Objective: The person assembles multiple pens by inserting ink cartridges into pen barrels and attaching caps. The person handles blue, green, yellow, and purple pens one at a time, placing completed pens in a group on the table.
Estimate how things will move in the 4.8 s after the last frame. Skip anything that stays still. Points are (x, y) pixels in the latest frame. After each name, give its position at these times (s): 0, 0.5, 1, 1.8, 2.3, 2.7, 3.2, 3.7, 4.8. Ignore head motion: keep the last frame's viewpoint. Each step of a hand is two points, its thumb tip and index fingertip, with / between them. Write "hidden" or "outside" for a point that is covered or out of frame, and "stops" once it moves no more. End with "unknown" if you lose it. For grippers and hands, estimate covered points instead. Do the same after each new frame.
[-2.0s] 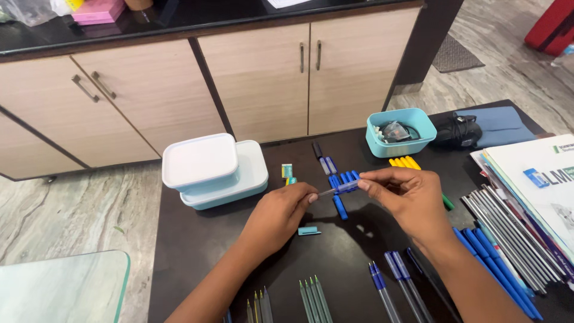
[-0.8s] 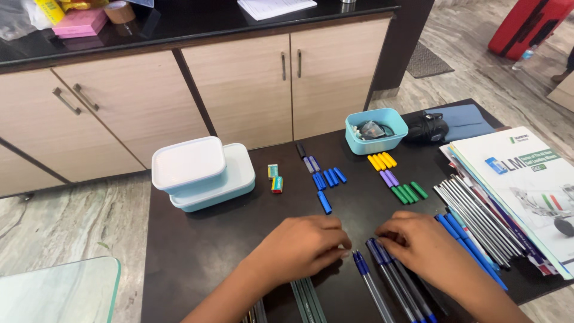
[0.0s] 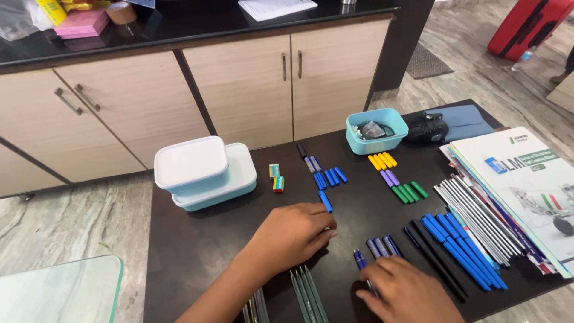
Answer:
clear pen with blue grip: (369, 282) (350, 283) (337, 283) (272, 176) (273, 177) (277, 180) (288, 186) (298, 187) (313, 197)
translucent blue pen cap: (316, 164) (316, 164) (316, 164) (313, 165) (311, 164) (317, 157) (332, 170) (341, 166) (328, 186)
left hand: (332, 236)/(326, 232) (330, 220)/(326, 210) (311, 194)/(310, 174) (278, 176)/(275, 182) (279, 178)/(276, 183) (283, 182)/(276, 189) (296, 187)/(288, 192) (304, 191)/(296, 193) (316, 203)/(307, 208)
right hand: (361, 295)/(366, 277) (355, 295)/(349, 272) (346, 295)/(336, 267) (316, 165)/(313, 158) (314, 163)/(313, 157) (315, 161)/(315, 148) (345, 169)/(342, 158) (356, 171)/(352, 158) (346, 187)/(339, 178)

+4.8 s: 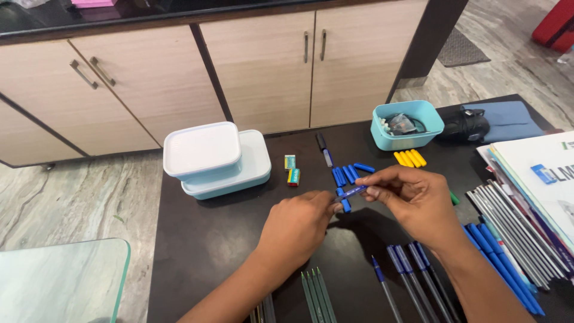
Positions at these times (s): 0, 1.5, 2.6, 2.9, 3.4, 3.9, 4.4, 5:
clear pen with blue grip: (335, 200) (414, 303) stops
clear pen with blue grip: (389, 294) (372, 298) (304, 188) (316, 194) (320, 199) (320, 200) (330, 206) (393, 301)
translucent blue pen cap: (353, 190) (389, 266) stops
translucent blue pen cap: (327, 158) (327, 158) (364, 147) (374, 172) (349, 187) (342, 191) (344, 196) (372, 257)
left hand: (337, 206)/(326, 210) (372, 249)/(380, 244) (317, 188)/(315, 171) (333, 197)/(331, 184) (333, 205)/(331, 187) (331, 205)/(330, 186) (338, 209)/(336, 192) (378, 271)/(380, 264)
right hand: (372, 190)/(364, 179) (389, 231)/(385, 219) (363, 158)/(361, 138) (375, 179)/(373, 163) (366, 187)/(353, 171) (359, 195)/(348, 180) (362, 197)/(348, 180) (358, 218)/(348, 212)

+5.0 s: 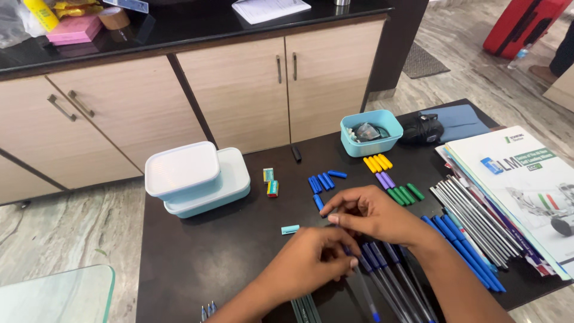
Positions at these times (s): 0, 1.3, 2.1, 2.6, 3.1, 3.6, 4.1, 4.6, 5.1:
clear pen with blue grip: (362, 285) (349, 292) (375, 288) stops
translucent blue pen cap: (348, 253) (333, 271) (360, 265) stops
green translucent pen: (315, 310) (315, 310) (315, 310) (315, 310) (315, 310) (315, 310) (317, 303) (329, 299) (294, 234)
black pen with dark blue cap: (419, 282) (404, 253) (416, 273) (417, 263) (422, 269) stops
left hand: (353, 263)/(355, 258) (330, 279)/(336, 274) (319, 250)/(317, 240) (261, 226)/(257, 221) (259, 225)/(255, 219) (258, 225)/(255, 219) (261, 226)/(258, 220) (266, 227)/(262, 222) (300, 244)/(304, 222)
right hand: (334, 219)/(325, 214) (404, 282)/(402, 270) (419, 274)/(416, 260) (412, 269)/(418, 252) (356, 297)/(356, 283) (338, 318)/(321, 302) (341, 315)/(329, 296) outside/(334, 305) (318, 242)/(306, 224)

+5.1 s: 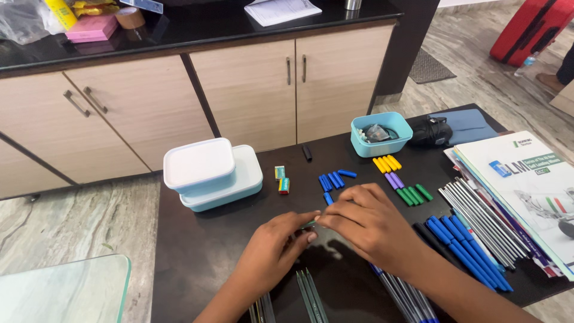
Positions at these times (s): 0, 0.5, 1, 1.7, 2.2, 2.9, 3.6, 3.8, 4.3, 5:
green translucent pen: (309, 225) (298, 207) (299, 207) (308, 209) (308, 213) (312, 217) (350, 277) (346, 289) (347, 286) (349, 282)
grey-green translucent pen: (317, 297) (317, 297) (317, 297) (317, 297) (317, 297) (317, 297) (317, 297) (317, 297) (317, 297) (322, 278)
green pen cap: (423, 192) (423, 192) (415, 169) (347, 197) (339, 205) (338, 211) (332, 247) (328, 259) (331, 259) (335, 260)
left hand: (312, 237)/(315, 216) (290, 218)/(291, 207) (291, 219)/(292, 208) (298, 222)/(298, 212) (301, 224)/(302, 213) (304, 230)/(305, 218) (302, 231)/(302, 225) (302, 229)/(301, 225) (300, 226)/(299, 225) (298, 226)/(297, 224)
right hand: (330, 235)/(318, 217) (425, 176)/(424, 169) (408, 181)/(404, 163) (355, 197)/(351, 187) (352, 205)/(344, 194) (347, 209)/(340, 202) (330, 250)/(324, 241) (327, 267)/(323, 255) (319, 287)/(325, 277) (329, 292)/(342, 285)

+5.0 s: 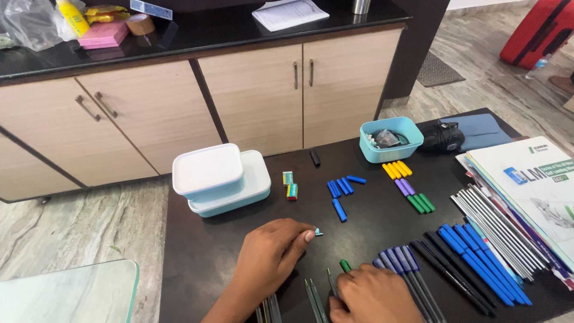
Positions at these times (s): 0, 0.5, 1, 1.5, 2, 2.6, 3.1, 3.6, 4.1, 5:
grey-green translucent pen: (334, 287) (326, 284) (309, 228) (292, 210) (315, 190) (324, 197) (321, 201) (323, 202) (324, 205) (336, 237)
green pen cap: (427, 202) (427, 202) (427, 202) (427, 202) (432, 193) (357, 182) (349, 189) (350, 188) (343, 196) (347, 205)
left hand: (311, 235)/(310, 232) (311, 234)/(311, 229) (314, 229)/(333, 221) (298, 214)/(305, 212) (325, 193)/(318, 198) (322, 203)/(315, 206) (319, 207)/(313, 209) (321, 207)/(315, 208) (323, 209)/(316, 211) (339, 226)/(326, 235)
right hand: (341, 302)/(355, 295) (339, 297)/(348, 296) (315, 217)/(323, 214) (429, 195)/(435, 190) (436, 202)/(436, 190) (364, 188)/(362, 175) (358, 194)/(355, 181) (361, 193)/(357, 180) (355, 198)/(351, 188) (356, 203)/(348, 194)

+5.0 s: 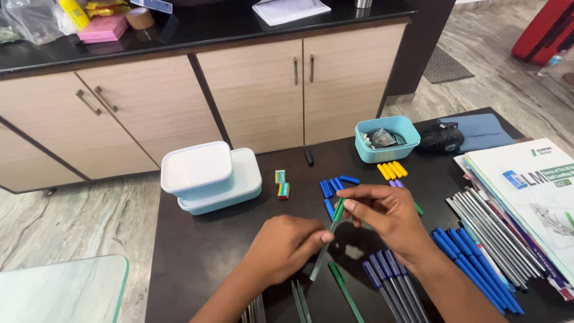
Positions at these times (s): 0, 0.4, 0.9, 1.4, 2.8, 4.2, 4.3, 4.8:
green translucent pen: (348, 296) (348, 296) (348, 296) (359, 314) (358, 307) stops
grey-green translucent pen: (326, 242) (373, 300) (358, 318) (343, 313) (353, 320) stops
grey-green translucent pen: (305, 303) (305, 303) (305, 303) (305, 303) (325, 285) (303, 196) (305, 199) (311, 198)
green pen cap: (335, 273) (335, 273) (335, 273) (347, 292) (342, 275) stops
green pen cap: (339, 210) (354, 265) (349, 291) (336, 290) (332, 288) stops
green pen cap: (419, 209) (419, 209) (419, 209) (419, 209) (419, 209) (420, 206) (420, 206) (375, 187)
left hand: (328, 232)/(316, 241) (317, 215)/(308, 228) (317, 213)/(306, 228) (315, 213)/(301, 227) (306, 207)/(299, 212) (296, 200)/(292, 195) (299, 202)/(294, 196) (303, 202)/(299, 197)
right hand: (348, 208)/(340, 199) (346, 255)/(339, 249) (344, 278)/(340, 269) (332, 277)/(334, 263) (328, 319)/(332, 298) (418, 207)/(419, 202) (418, 207)/(419, 200) (389, 188)/(386, 179)

